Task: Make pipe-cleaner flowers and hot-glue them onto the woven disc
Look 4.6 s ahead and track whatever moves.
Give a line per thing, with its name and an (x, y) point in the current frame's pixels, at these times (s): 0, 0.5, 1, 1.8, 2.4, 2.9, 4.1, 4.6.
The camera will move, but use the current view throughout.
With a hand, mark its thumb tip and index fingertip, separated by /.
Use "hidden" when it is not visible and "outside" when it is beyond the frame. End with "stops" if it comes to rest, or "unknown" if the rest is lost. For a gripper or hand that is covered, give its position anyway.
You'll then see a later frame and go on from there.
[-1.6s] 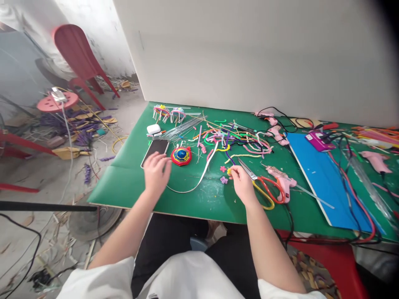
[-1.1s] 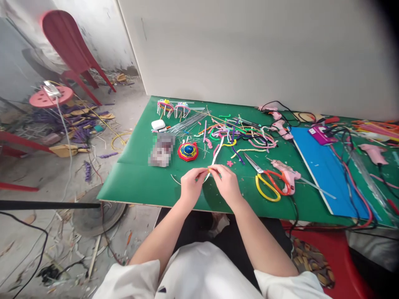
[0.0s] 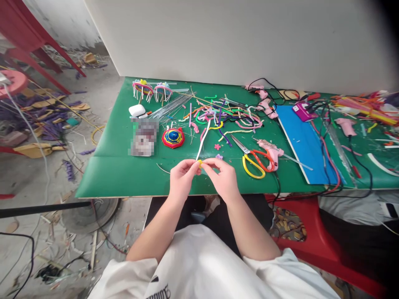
yellow pipe-cleaner flower: (200, 164) (205, 163) (206, 162) (214, 149) (215, 134) (216, 138) stops
left hand: (200, 163)/(199, 163) (201, 166)/(203, 164) (205, 166)/(205, 165) (211, 153)/(213, 153) (214, 136)/(213, 138) (215, 140)/(215, 141) stops
right hand: (202, 165)/(200, 164) (206, 164)/(203, 161) (209, 163)/(204, 162) (218, 150)/(214, 150) (219, 136)/(213, 134) (219, 139)/(218, 141) stops

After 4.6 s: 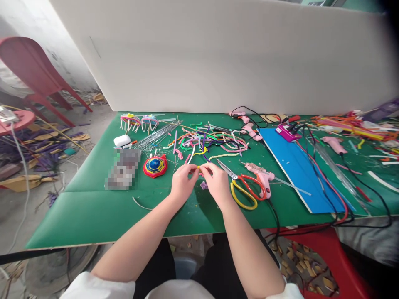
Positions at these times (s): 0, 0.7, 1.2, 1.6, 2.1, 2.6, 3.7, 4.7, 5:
left hand: (197, 170)/(199, 171) (197, 170)/(198, 171) (187, 174)/(191, 166) (122, 196)/(111, 181) (126, 196)/(120, 184) (132, 159)/(132, 159) (103, 165)/(100, 154) (112, 156)/(119, 151) (113, 158)/(122, 151)

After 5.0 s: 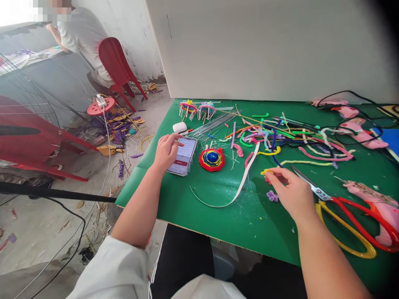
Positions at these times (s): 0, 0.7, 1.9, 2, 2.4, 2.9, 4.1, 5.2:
left hand: (176, 142)/(183, 137) (178, 144)/(186, 140) (181, 145)/(189, 143) (175, 141)/(182, 138) (169, 138)/(176, 135) (174, 138)/(179, 137) stops

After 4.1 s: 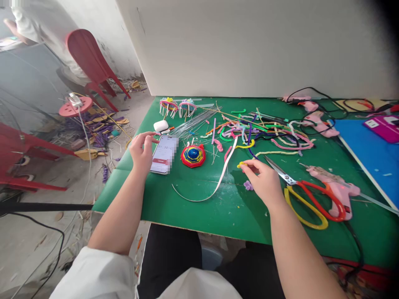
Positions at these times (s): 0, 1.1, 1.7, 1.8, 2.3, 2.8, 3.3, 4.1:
yellow pipe-cleaner flower: (240, 165) (242, 165) (245, 163) (247, 163) (260, 165) (236, 172) stops
long white strip: (220, 179) (220, 179) (220, 179) (220, 179) (232, 156) (222, 151) (236, 147) (249, 174)
left hand: (148, 136)/(156, 135) (149, 136)/(157, 136) (148, 137)/(156, 136) (151, 138)/(158, 136) (235, 171)/(225, 167) (223, 156)/(218, 166) (232, 159)/(233, 159) (253, 188)/(254, 189)
right hand: (243, 166)/(241, 166) (244, 166)/(243, 166) (248, 164)/(246, 164) (251, 163)/(248, 162) (268, 165)/(262, 163) (245, 170)/(239, 170) (247, 171)/(240, 167) (247, 169)/(242, 175)

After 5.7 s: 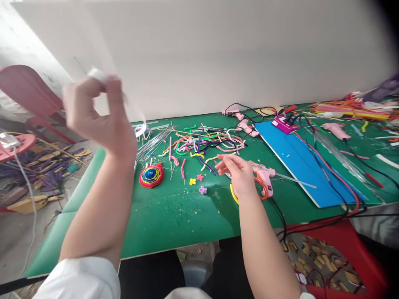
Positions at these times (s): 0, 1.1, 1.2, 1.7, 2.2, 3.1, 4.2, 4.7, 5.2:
dark purple pipe cleaner: (205, 163) (199, 160) (198, 159) (187, 114) (178, 126) hidden hidden hidden hidden
lilac pipe cleaner: (170, 148) hidden hidden hidden hidden (187, 127) (175, 140) hidden hidden
right hand: (224, 156)/(217, 157) (223, 175)/(222, 181) (224, 174)/(223, 180) (223, 175)/(221, 179) stops

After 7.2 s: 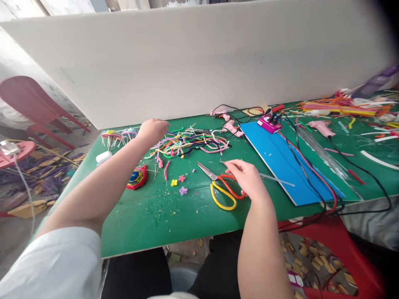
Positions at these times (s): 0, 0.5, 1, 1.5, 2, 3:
pale pink pipe cleaner: hidden hidden hidden hidden (211, 137) (176, 176)
left hand: (167, 130)/(168, 129) (166, 149)/(163, 149) (167, 139)/(168, 138) (170, 140)/(170, 139) (207, 138)/(211, 138) (184, 159)/(184, 159)
right hand: (228, 163)/(224, 166) (226, 163)/(222, 166) (224, 164)/(221, 167) (222, 167)/(219, 171) (214, 171)/(211, 176) (212, 171)/(210, 174)

